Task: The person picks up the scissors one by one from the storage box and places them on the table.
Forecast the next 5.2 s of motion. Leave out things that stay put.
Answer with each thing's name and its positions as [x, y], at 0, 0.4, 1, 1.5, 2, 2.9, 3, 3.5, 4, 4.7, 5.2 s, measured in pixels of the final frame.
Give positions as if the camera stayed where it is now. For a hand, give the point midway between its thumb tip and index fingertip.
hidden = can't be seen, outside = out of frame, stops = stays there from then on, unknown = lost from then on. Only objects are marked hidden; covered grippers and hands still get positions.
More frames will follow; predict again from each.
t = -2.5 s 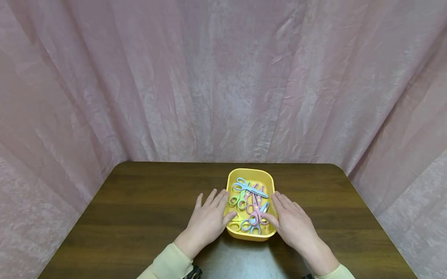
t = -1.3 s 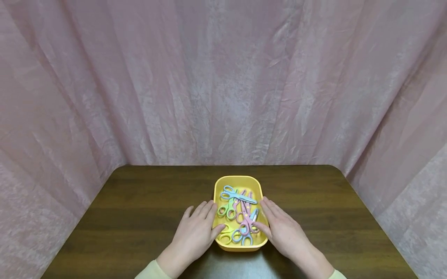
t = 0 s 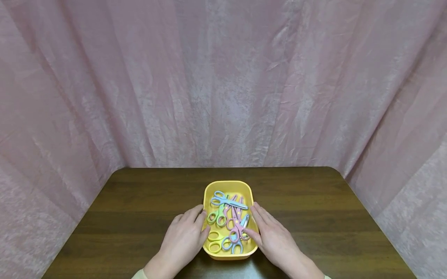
light blue scissors: [229, 202] [229, 202] [229, 202] [229, 202] [229, 202] [222, 201] [222, 202] [221, 211] [223, 214] [227, 213] [227, 215]
right hand: [246, 217] [246, 217] [245, 216] [238, 209] [226, 209] [220, 208] [219, 207] [223, 209] [226, 212] [222, 220] [224, 227]

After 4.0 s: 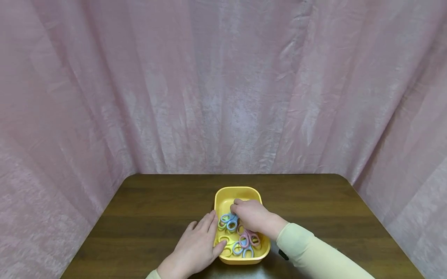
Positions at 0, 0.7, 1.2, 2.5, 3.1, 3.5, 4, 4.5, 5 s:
light blue scissors: [233, 219] [238, 217] [237, 219] [236, 215] [240, 212] [240, 210] [248, 206] [263, 201] [276, 198]
left hand: [220, 227] [220, 227] [220, 227] [223, 232] stops
right hand: [236, 217] [232, 224] [234, 231] [233, 225] [237, 225] [239, 224] [245, 217] [258, 212] [270, 209]

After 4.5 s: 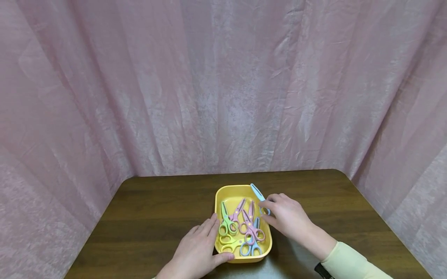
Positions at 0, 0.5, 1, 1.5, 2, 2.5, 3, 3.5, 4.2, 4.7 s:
light blue scissors: [262, 199] [275, 197] [285, 200] [286, 205] [285, 206] [286, 207] [288, 207] [299, 203] [314, 198] [325, 194]
right hand: [258, 211] [269, 207] [280, 210] [281, 214] [280, 216] [282, 222] [282, 222] [291, 216] [306, 210] [317, 204]

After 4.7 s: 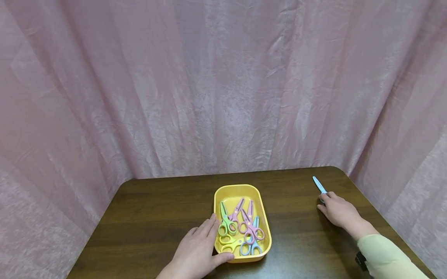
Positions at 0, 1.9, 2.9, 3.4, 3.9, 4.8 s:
light blue scissors: [323, 191] [334, 186] stops
right hand: [316, 202] [326, 197] [326, 196] [326, 198] [325, 197] [319, 193]

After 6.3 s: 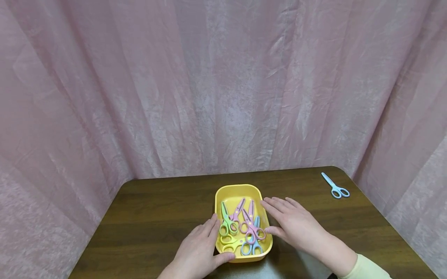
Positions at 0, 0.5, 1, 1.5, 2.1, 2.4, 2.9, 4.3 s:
right hand: [261, 215] [250, 227] [246, 232] [245, 239] stops

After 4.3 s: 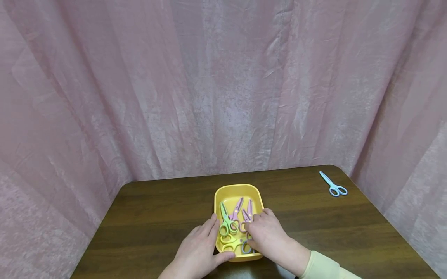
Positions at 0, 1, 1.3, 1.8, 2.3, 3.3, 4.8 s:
pink scissors: [249, 221] [251, 221] [251, 219] [254, 217] [258, 215] [274, 206] [289, 210]
right hand: [248, 237] [248, 236] [249, 233] [252, 233] [255, 231] [271, 220] [286, 224]

